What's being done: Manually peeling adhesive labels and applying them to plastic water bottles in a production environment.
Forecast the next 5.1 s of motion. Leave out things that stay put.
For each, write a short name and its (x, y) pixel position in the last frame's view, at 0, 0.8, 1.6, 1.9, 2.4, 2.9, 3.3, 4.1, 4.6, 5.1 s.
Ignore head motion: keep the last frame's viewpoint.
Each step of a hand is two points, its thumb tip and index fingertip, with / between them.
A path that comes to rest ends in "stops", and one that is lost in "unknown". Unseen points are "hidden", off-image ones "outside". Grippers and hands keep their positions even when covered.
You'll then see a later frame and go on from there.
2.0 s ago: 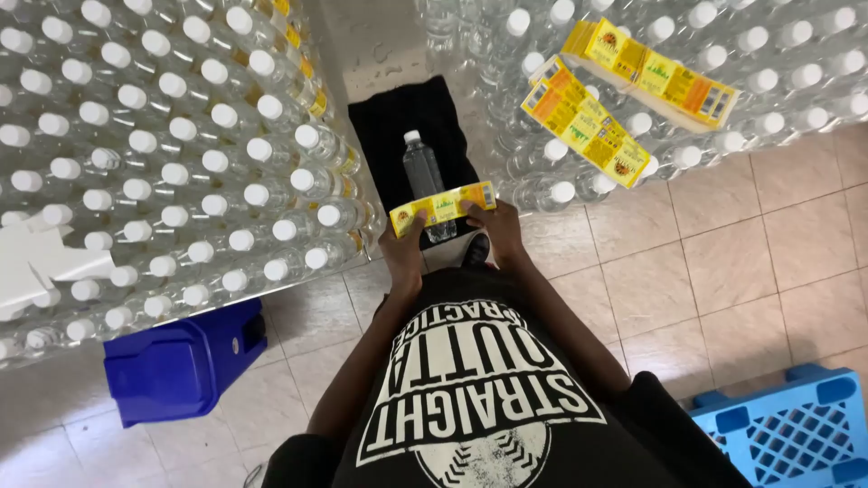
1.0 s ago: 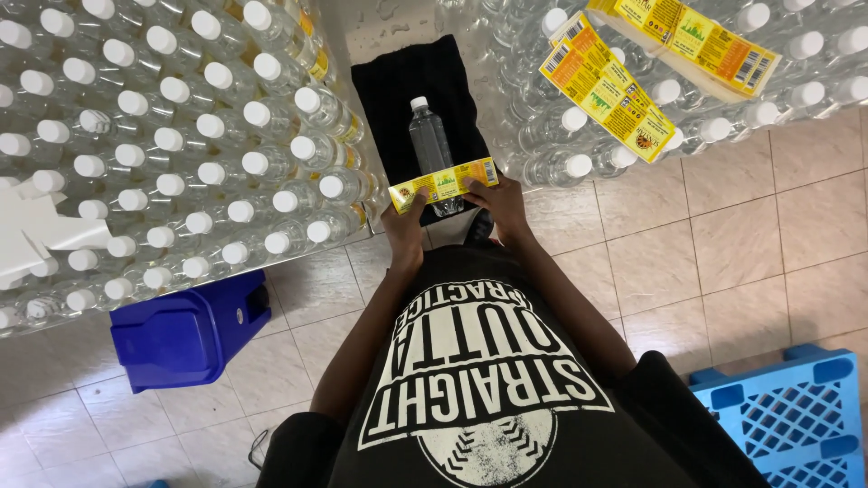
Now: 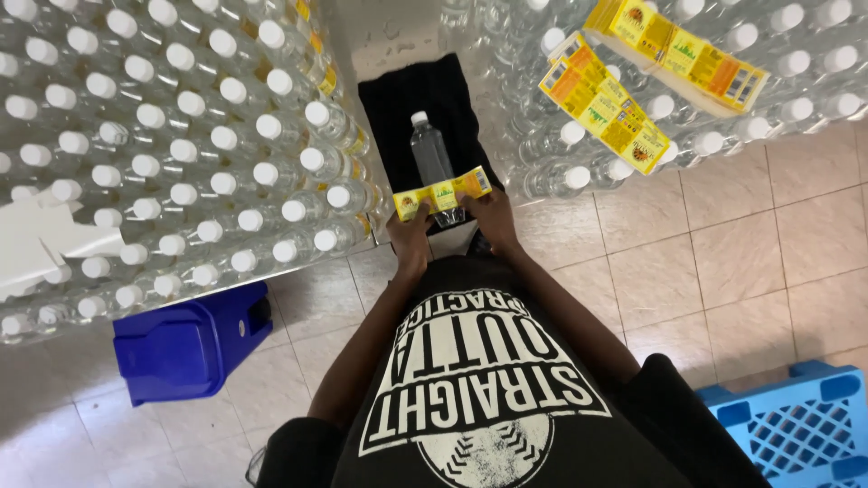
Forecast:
clear plastic bottle with white cap: (434, 167) (423, 185) (398, 193) (391, 205) (489, 198) (432, 288) (439, 264) outside outside outside
yellow adhesive label: (443, 194) (470, 214) (448, 225) (436, 232) (420, 197) (411, 206) (404, 213) outside outside outside
left hand: (430, 194)/(426, 200) (430, 189)/(393, 125) (415, 178)/(381, 149) (410, 194)/(377, 152) (417, 257)/(386, 210) (421, 259)/(404, 220) (410, 217)/(394, 173) (287, 248)/(176, 237) (247, 240)/(154, 248) (229, 230)/(149, 212)
right hand: (456, 195)/(463, 187) (462, 239)/(467, 188) (409, 234)/(443, 167) (423, 246)/(439, 188) (447, 214)/(499, 182) (387, 306)/(420, 256) (407, 302)/(418, 247) outside outside outside

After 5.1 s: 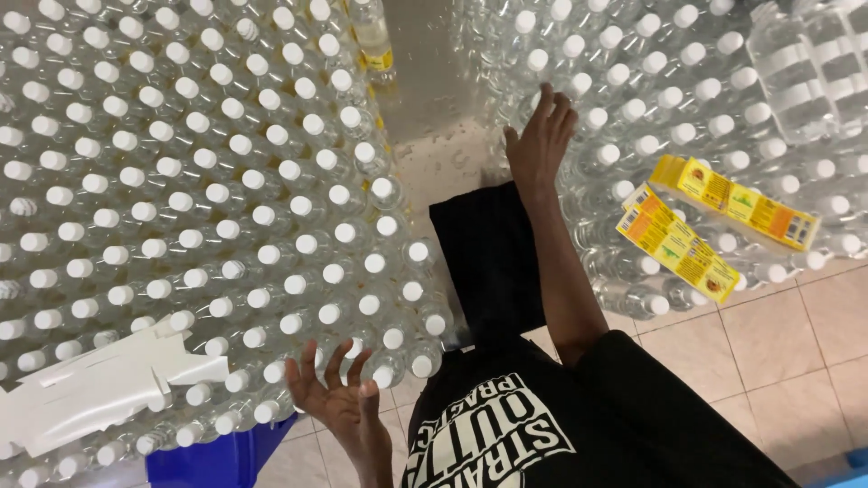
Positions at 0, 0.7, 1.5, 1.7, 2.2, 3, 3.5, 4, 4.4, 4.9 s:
yellow adhesive label: (677, 245) (677, 245) (677, 245) (689, 243) (654, 284) (619, 333) (617, 320) (579, 325) (612, 322) (616, 344)
white label backing strip: hidden hidden hidden hidden (655, 284) (621, 334) (618, 321) (584, 332) (613, 326) (599, 345)
left hand: (368, 379)/(291, 360) (391, 439)/(337, 395) (526, 440)/(529, 410) (563, 423)/(568, 395) (605, 354)/(583, 305) (600, 328)/(591, 312) (590, 325)/(580, 312) (572, 314)/(561, 296) (586, 338)/(573, 312) (615, 355)/(616, 319)
right hand: (507, 128)/(543, 86) (508, 253)/(527, 237) (671, 285)/(651, 264) (695, 275)/(686, 260) (686, 299)/(692, 297) (604, 342)/(610, 314) (642, 315)/(641, 309) (690, 331)/(667, 311) (658, 321)/(647, 309) (603, 345)/(602, 332)

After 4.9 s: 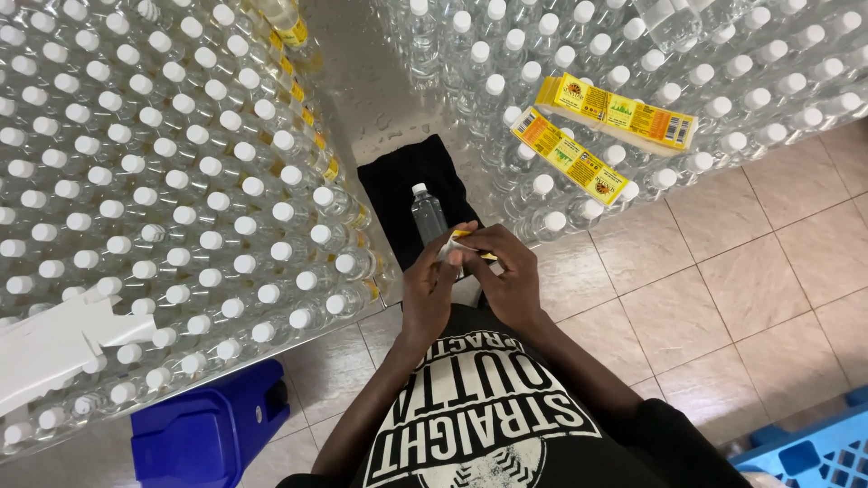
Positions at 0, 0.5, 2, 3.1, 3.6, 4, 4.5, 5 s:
yellow adhesive label: (468, 244) (436, 238) (423, 256) (447, 253) stops
white label backing strip: (452, 247) (360, 250) hidden hidden hidden hidden hidden hidden
left hand: (460, 250)/(466, 221) (305, 247)/(327, 232) (400, 257)/(402, 255) (428, 261)/(423, 262) stops
right hand: (458, 248)/(456, 235) (475, 238)/(476, 232) (488, 262)/(481, 226) (470, 247)/(474, 248) (470, 248)/(473, 250) (471, 248)/(473, 249) (469, 250)/(473, 251) (455, 258)/(465, 250)

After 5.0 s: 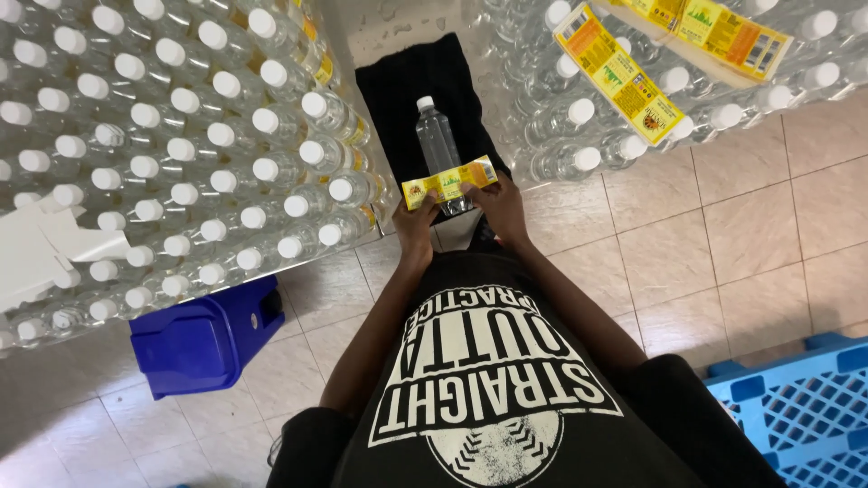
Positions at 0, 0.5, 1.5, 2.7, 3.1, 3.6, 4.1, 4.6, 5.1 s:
clear plastic bottle with white cap: (442, 155) (452, 138) (411, 190) (478, 205) (423, 321) (477, 187) outside outside outside
yellow adhesive label: (449, 182) (468, 172) (465, 218) (413, 162) (383, 275) (414, 175) outside outside outside
left hand: (435, 190)/(426, 190) (409, 180)/(411, 167) (435, 185)/(388, 148) (424, 247)/(409, 212) (399, 283)/(384, 249) (357, 204)/(300, 152) (281, 200)/(240, 175) (251, 202)/(221, 179) (215, 236)/(184, 212)
right hand: (462, 189)/(473, 180) (477, 192)/(500, 167) (428, 243)/(456, 166) (428, 224)/(477, 183) (361, 346)/(374, 295) (427, 226)/(449, 163) outside outside outside

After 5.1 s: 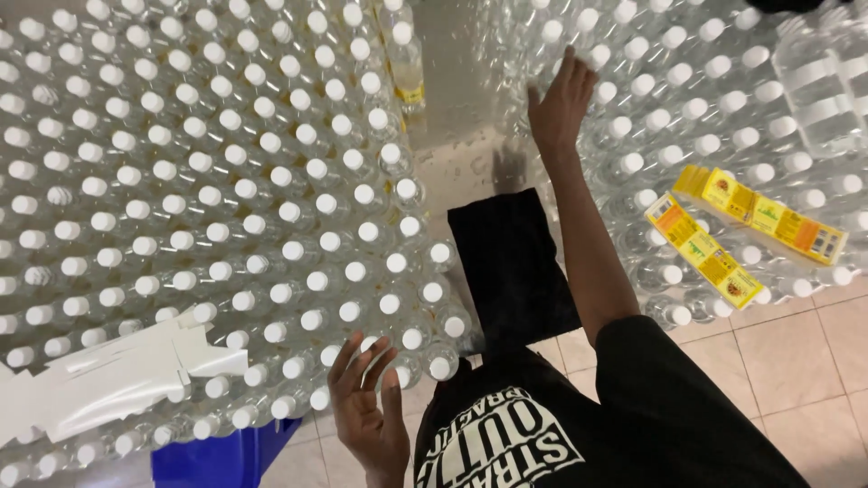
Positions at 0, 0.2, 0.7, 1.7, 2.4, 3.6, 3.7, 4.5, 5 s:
clear plastic bottle with white cap: hidden (528, 121) (556, 245) (544, 289) stops
yellow adhesive label: (703, 249) (703, 249) (703, 249) (703, 249) (710, 237) (656, 328) (656, 333) (640, 335) (572, 311)
white label backing strip: hidden hidden hidden hidden hidden (664, 332) (664, 338) (646, 339) (599, 327)
left hand: (388, 375)/(369, 354) (410, 378)/(393, 359) (436, 443)/(436, 420) (586, 437)/(590, 418) (661, 419)/(664, 406) (628, 338)/(615, 318) (634, 343)/(621, 325) (644, 346)/(633, 335) (547, 306)/(538, 300)
right hand: (530, 82)/(570, 47) (519, 110)/(537, 75) (552, 223)/(593, 209) (692, 273)/(686, 242) (731, 267)/(733, 265) (674, 352)/(701, 332) (655, 351)/(682, 325) (652, 338)/(652, 320) (649, 360)/(642, 346)

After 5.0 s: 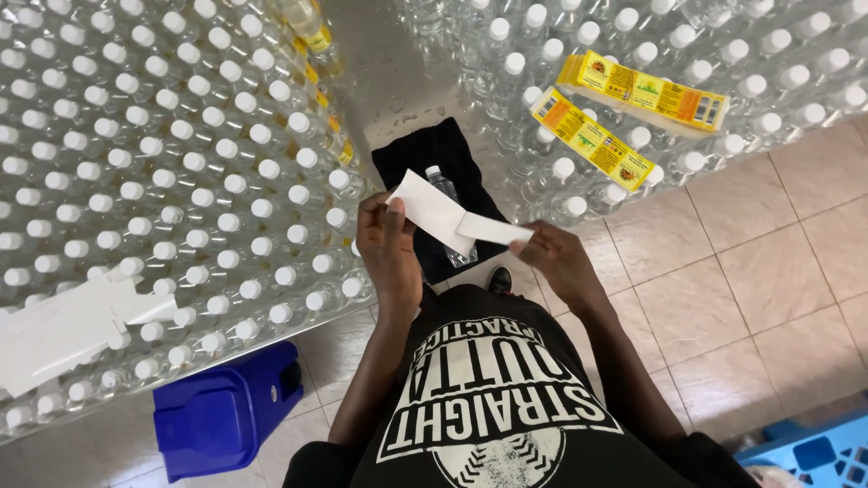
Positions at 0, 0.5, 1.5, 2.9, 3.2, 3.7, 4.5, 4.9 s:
yellow adhesive label: (437, 213) (481, 232) (441, 234) (440, 231) (453, 209) (468, 224) (460, 235) (461, 237)
white label backing strip: (458, 222) (484, 263) (395, 246) hidden hidden hidden hidden hidden
left hand: (393, 203)/(393, 203) (474, 224)/(475, 208) (361, 237)/(388, 224) (427, 225)/(433, 214) (438, 215)/(432, 204) (449, 227)/(448, 232) (445, 236)/(443, 245) (446, 237)/(444, 246)
right hand: (515, 250)/(512, 240) (492, 232)/(494, 211) (456, 238)/(450, 232) (504, 258)/(484, 255) (503, 255)/(503, 225) (484, 218)/(488, 220) (471, 229)/(479, 228) (472, 231)/(479, 228)

